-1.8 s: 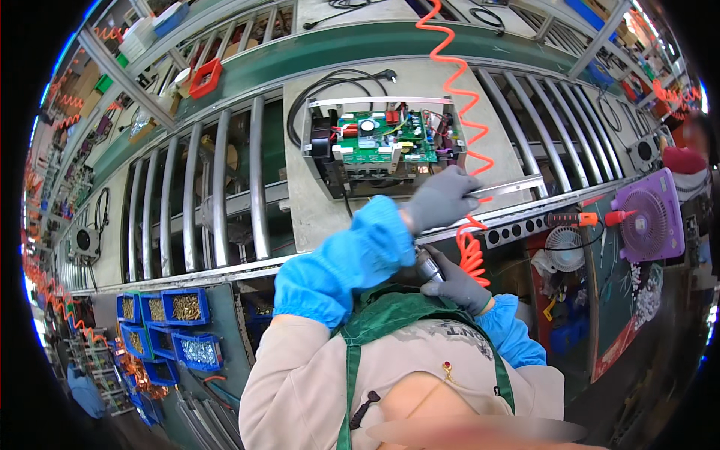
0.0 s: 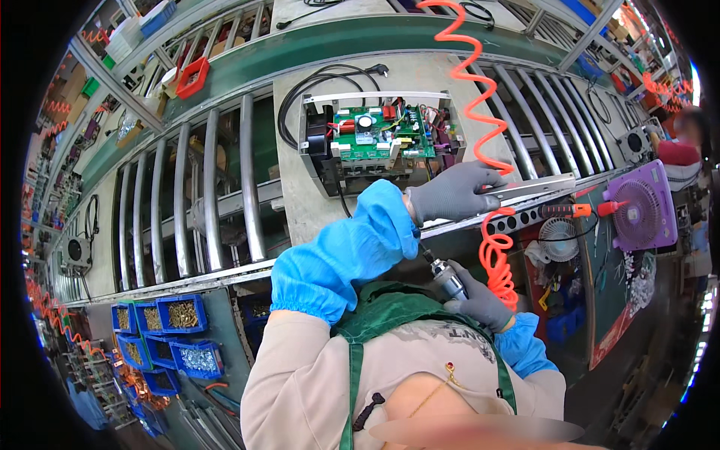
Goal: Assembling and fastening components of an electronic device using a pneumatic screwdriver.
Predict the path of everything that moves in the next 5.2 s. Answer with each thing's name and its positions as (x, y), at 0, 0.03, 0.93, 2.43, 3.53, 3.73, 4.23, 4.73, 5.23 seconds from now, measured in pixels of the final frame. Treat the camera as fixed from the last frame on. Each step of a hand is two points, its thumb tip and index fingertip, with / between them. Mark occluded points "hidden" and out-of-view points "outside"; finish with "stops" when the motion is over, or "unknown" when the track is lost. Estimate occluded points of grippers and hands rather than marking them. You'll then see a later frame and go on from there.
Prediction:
silver pneumatic screwdriver: (450, 282) (448, 282) (403, 275) (340, 300) (334, 298) (336, 297) (338, 283) (350, 294) (348, 290)
long metal support bar: (520, 189) (517, 190) (397, 199) (286, 169) (287, 169) (291, 168) (308, 164) (329, 158) (349, 153)
left hand: (493, 207)/(498, 185) (493, 206)/(499, 184) (379, 209)/(387, 191) (274, 177)/(285, 159) (279, 176)/(292, 158) (281, 177)/(295, 159) (297, 168)/(315, 155) (320, 163)/(334, 153) (335, 166)/(353, 151)
right hand: (447, 311)/(449, 264) (446, 312)/(448, 265) (406, 302)/(402, 254) (335, 328)/(341, 280) (328, 328)/(339, 276) (330, 331)/(343, 276) (327, 314)/(349, 258) (367, 299)/(354, 263) (344, 294)/(368, 249)

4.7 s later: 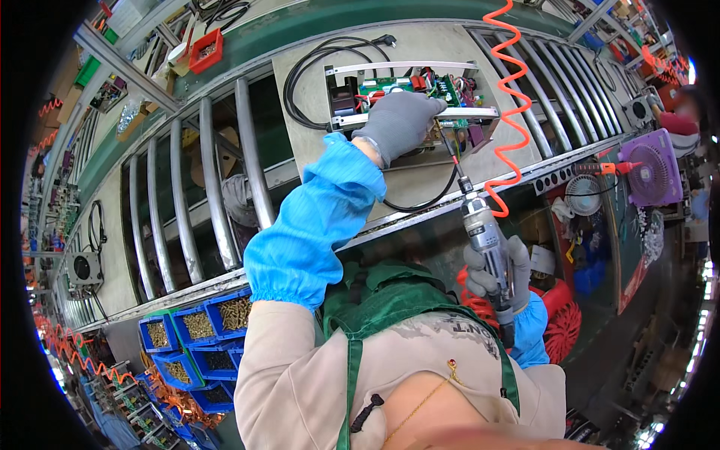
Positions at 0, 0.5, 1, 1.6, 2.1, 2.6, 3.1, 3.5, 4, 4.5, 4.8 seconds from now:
silver pneumatic screwdriver: (486, 242) (491, 236) (487, 222) (502, 210) (507, 207) (507, 208) (506, 208) (504, 211) (492, 214) stops
long metal support bar: (433, 114) (450, 111) (466, 110) (453, 106) stops
left hand: (426, 119)/(437, 109) (437, 123)/(452, 108) (451, 116)/(465, 104) (399, 129)/(368, 96) (410, 164)/(376, 130) (249, 355)/(245, 358) (250, 355)/(245, 354) (302, 191)/(300, 172) (446, 98)/(459, 87) stops
right hand: (514, 240)/(477, 213) (500, 237)/(496, 198) (494, 236)/(496, 185) (514, 227)/(506, 178) (524, 218)/(500, 191) (523, 210)/(497, 205) (526, 226)/(499, 208) (524, 231)/(505, 184) (505, 236)/(495, 188) (500, 236)/(493, 188) (499, 233)/(494, 186)

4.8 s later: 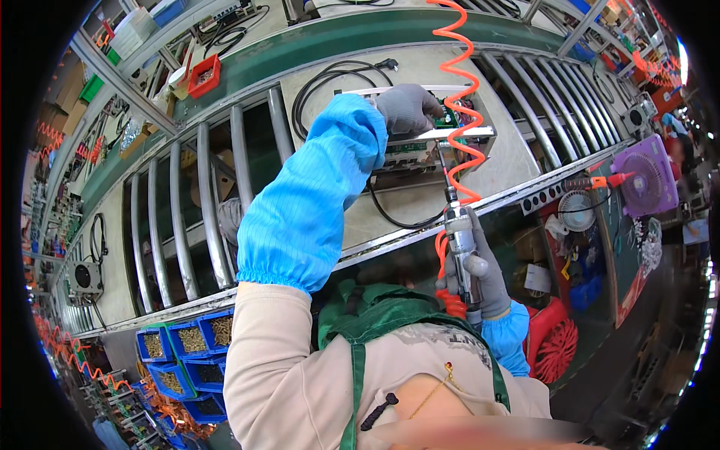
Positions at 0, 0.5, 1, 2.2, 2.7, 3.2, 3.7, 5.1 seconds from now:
silver pneumatic screwdriver: (460, 238) (461, 239) (462, 239) (463, 237) (462, 236) (486, 227) (487, 223) (447, 270)
left hand: (425, 126)/(439, 115) (433, 129)/(444, 124) (437, 129)/(445, 122) (426, 138)/(441, 120) (360, 158)/(343, 116) (370, 161)/(346, 128) (334, 236)/(326, 219) (348, 229)/(347, 220)
right hand: (468, 259)/(468, 211) (468, 259)/(467, 211) (467, 259)/(468, 211) (466, 252)/(470, 208) (473, 254)/(465, 210) (504, 239)/(483, 198) (513, 223)/(478, 225) (468, 301)/(434, 248)

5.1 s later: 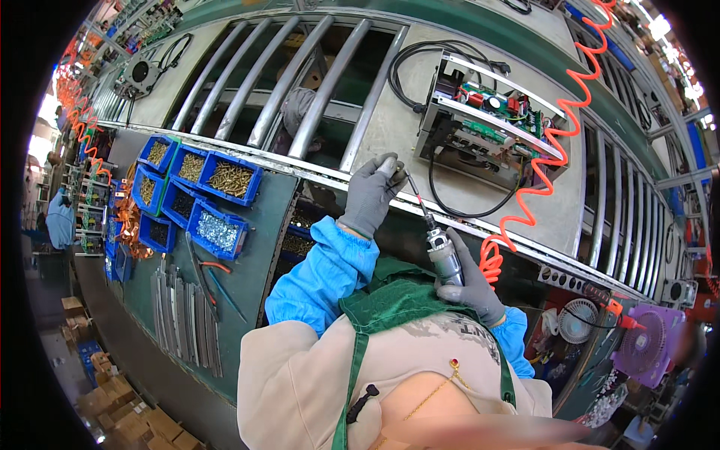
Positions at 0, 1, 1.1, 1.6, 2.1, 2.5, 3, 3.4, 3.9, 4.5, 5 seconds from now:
silver pneumatic screwdriver: (444, 256) (429, 248) (427, 246) (422, 245) (405, 233) (396, 235) (426, 239) (452, 250) (457, 237) (443, 232) (440, 220)
small brass screw: (404, 171) (383, 158) (381, 157) (372, 159) (349, 155) (330, 152) (368, 147) (408, 149) (462, 123) (466, 123) hidden
left hand: (389, 161)/(393, 155) (378, 151)/(382, 149) (377, 152)/(381, 150) (367, 153)/(372, 145) (347, 139)/(359, 139) (313, 166)/(328, 160) (223, 226)/(221, 226) (201, 209)/(199, 208) (415, 89)/(424, 83) (455, 93)/(463, 91) (459, 102)/(466, 109)
right hand: (442, 295)/(447, 232) (427, 282)/(432, 221) (427, 281)/(432, 221) (425, 277)/(424, 218) (409, 259)/(400, 222) (402, 272)/(395, 245) (428, 269)/(420, 244) (453, 290)/(443, 255) (445, 271)/(464, 222) (425, 257)/(462, 217) (429, 240)/(462, 207)

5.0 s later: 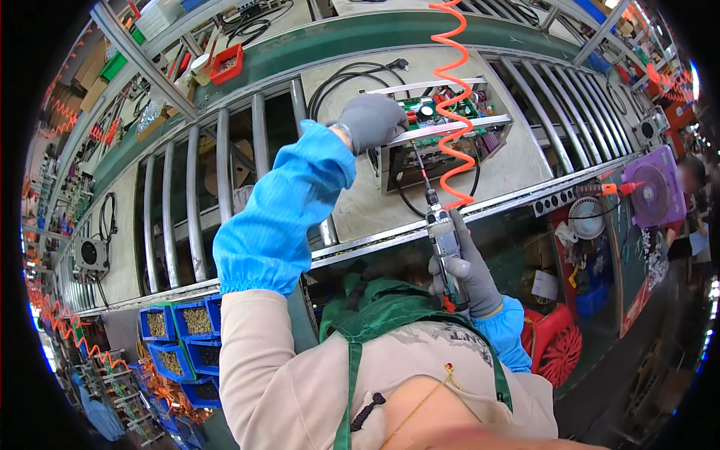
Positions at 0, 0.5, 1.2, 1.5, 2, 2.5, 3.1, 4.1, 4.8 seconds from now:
silver pneumatic screwdriver: (444, 240) (447, 239) (448, 236) (447, 234) (452, 237) (516, 232) (479, 168) (482, 179) (469, 164)
left hand: (393, 128)/(400, 129) (401, 130)/(408, 128) (401, 145)/(407, 135) (405, 143)/(418, 112) (416, 158)/(435, 126) (487, 258)/(480, 232) (405, 239)/(390, 220) (383, 66)/(403, 93) (313, 210)/(317, 203)
right hand: (450, 264)/(451, 214) (452, 263)/(453, 214) (457, 258)/(454, 211) (451, 259)/(455, 211) (463, 262)/(458, 213) (541, 267)/(547, 270) (449, 190)/(448, 162) (446, 189)/(452, 166) (441, 188)/(437, 159)

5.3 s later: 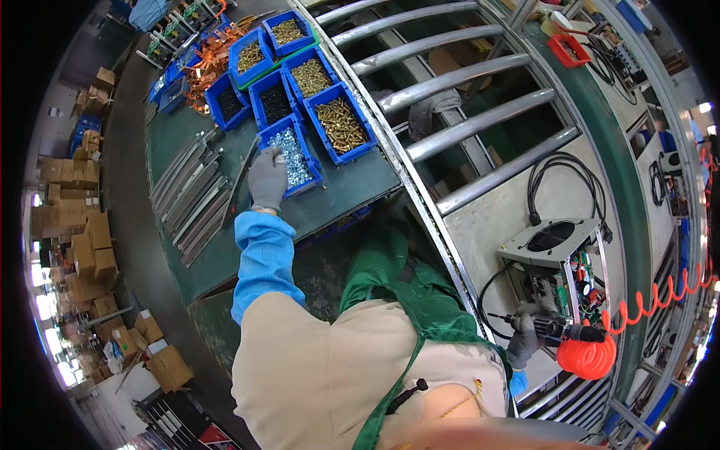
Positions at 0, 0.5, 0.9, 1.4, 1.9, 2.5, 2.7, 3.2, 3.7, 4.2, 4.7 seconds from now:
silver pneumatic screwdriver: (549, 328) (589, 353) (596, 374) (604, 398) (607, 427) (612, 424) (614, 419) (622, 405) (634, 391) (658, 348) (659, 356)
left hand: (277, 154)/(276, 150) (295, 111)/(287, 103) (286, 106)/(284, 103) (363, 162)/(361, 156) (341, 156)/(334, 149) (566, 342)/(566, 339) (566, 348)/(566, 341) (568, 330)/(565, 323) (570, 322)/(569, 314) (549, 274)/(556, 239) (545, 275)/(556, 237)
right hand: (526, 317)/(544, 299) (574, 348)/(601, 316) (586, 362)/(610, 338) (598, 391)/(622, 375) (599, 425)/(626, 413) (611, 433)/(636, 417) (612, 425)/(639, 407) (621, 408)/(648, 388) (634, 399)/(663, 371) (651, 347)/(685, 310) (656, 358)/(691, 329)

